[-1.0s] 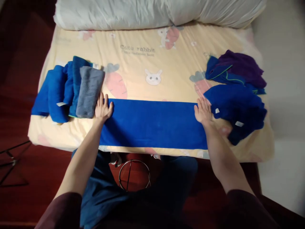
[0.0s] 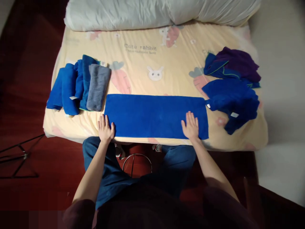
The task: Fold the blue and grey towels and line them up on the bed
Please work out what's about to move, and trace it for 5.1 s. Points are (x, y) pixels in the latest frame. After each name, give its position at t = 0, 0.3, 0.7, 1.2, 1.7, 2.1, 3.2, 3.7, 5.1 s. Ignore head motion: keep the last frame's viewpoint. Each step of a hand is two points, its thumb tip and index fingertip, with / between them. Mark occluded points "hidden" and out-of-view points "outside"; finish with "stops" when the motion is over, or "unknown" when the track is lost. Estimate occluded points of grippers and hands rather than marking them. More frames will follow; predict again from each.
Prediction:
left hand: (115, 123)/(108, 114) (114, 123)/(107, 114) (114, 122)/(107, 114) (115, 122)/(108, 113) (114, 122)/(107, 113) (112, 123)/(104, 114) (145, 144)/(149, 143) (157, 99)/(156, 98) (156, 93)/(154, 94)
right hand: (183, 122)/(187, 113) (196, 123)/(200, 114) (199, 116)/(203, 108) (211, 102)/(216, 100) (197, 104)/(204, 98) (163, 156)/(161, 149) (156, 137)/(155, 138) (157, 137)/(153, 136) (155, 136)/(152, 134)

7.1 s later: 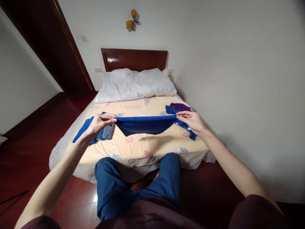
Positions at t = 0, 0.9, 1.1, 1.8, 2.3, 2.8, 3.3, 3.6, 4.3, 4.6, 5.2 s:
blue towel: (146, 124) (141, 112) (140, 121) (141, 135) (140, 137) (141, 139) (141, 138) (140, 138) (140, 135) stops
left hand: (117, 120)/(116, 120) (123, 109)/(121, 109) (124, 126)/(123, 127) (126, 147)/(126, 149) (128, 141)/(125, 146) (129, 124)/(129, 125) (128, 122)/(128, 123) (128, 121)/(128, 122) (129, 120)/(129, 119) (136, 123)/(136, 120) (138, 127)/(138, 123)
right hand: (176, 117)/(176, 114) (159, 108)/(161, 107) (158, 124)/(158, 123) (156, 145)/(158, 145) (154, 138)/(155, 137) (147, 121)/(148, 123) (148, 121)/(150, 123) (148, 121)/(148, 123) (148, 118)/(149, 119) (140, 123)/(140, 119) (141, 127)/(141, 123)

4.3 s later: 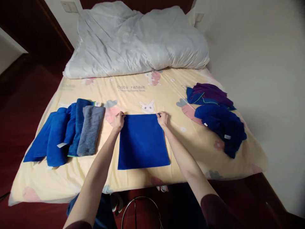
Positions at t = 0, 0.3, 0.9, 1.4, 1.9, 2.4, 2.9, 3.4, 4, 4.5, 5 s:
left hand: (124, 116)/(124, 114) (137, 125)/(136, 117) (140, 132)/(139, 123) (143, 146)/(142, 136) (143, 155)/(141, 144) (125, 163)/(120, 151) (120, 213)/(117, 193) outside/(127, 210) (119, 174)/(127, 163) (118, 170)/(124, 161) (118, 171)/(123, 161)
right hand: (157, 113)/(157, 114) (144, 123)/(144, 116) (145, 132)/(145, 123) (145, 145)/(146, 135) (144, 156)/(146, 143) (159, 157)/(163, 146) (193, 201)/(192, 186) (191, 199)/(188, 186) (168, 172)/(163, 163) (169, 166)/(162, 160) (169, 167)/(161, 162)

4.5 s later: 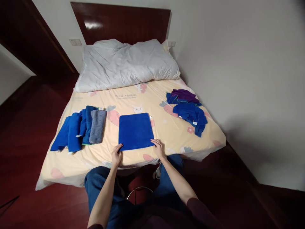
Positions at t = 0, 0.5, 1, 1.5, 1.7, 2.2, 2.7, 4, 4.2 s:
right hand: (155, 146)/(150, 141) (155, 145)/(149, 142) (155, 145)/(150, 142) (154, 142)/(153, 140) (155, 141)/(154, 140) (155, 138)/(154, 139) stops

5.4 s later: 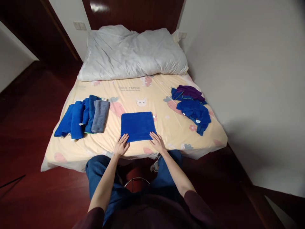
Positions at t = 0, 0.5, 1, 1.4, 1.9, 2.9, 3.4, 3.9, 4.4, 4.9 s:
left hand: (129, 143)/(130, 135) (123, 142)/(126, 134) (122, 142)/(126, 135) (121, 138)/(120, 135) (121, 137)/(120, 135) (122, 138)/(121, 136) (122, 138)/(121, 136) (123, 140)/(124, 136) (127, 142)/(126, 134) (124, 142)/(125, 134)
right hand: (150, 140)/(148, 133) (155, 138)/(151, 132) (158, 138)/(153, 132) (157, 135)/(156, 134) (157, 134)/(156, 134) (157, 134)/(157, 133) (157, 135)/(157, 133) (157, 135)/(155, 134) (156, 140)/(154, 134) (157, 139)/(154, 132)

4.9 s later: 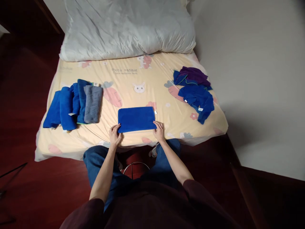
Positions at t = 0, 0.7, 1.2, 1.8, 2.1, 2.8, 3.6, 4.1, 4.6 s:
blue towel: (137, 120) (137, 119) (136, 122) (136, 121) (136, 122) (136, 122) (136, 123) (136, 127) (136, 128)
left hand: (120, 132)/(121, 125) (118, 130)/(118, 126) (117, 129)/(115, 126) (117, 129)/(115, 127) (118, 130)/(115, 127) (119, 131)/(120, 126) (118, 129)/(117, 125) stops

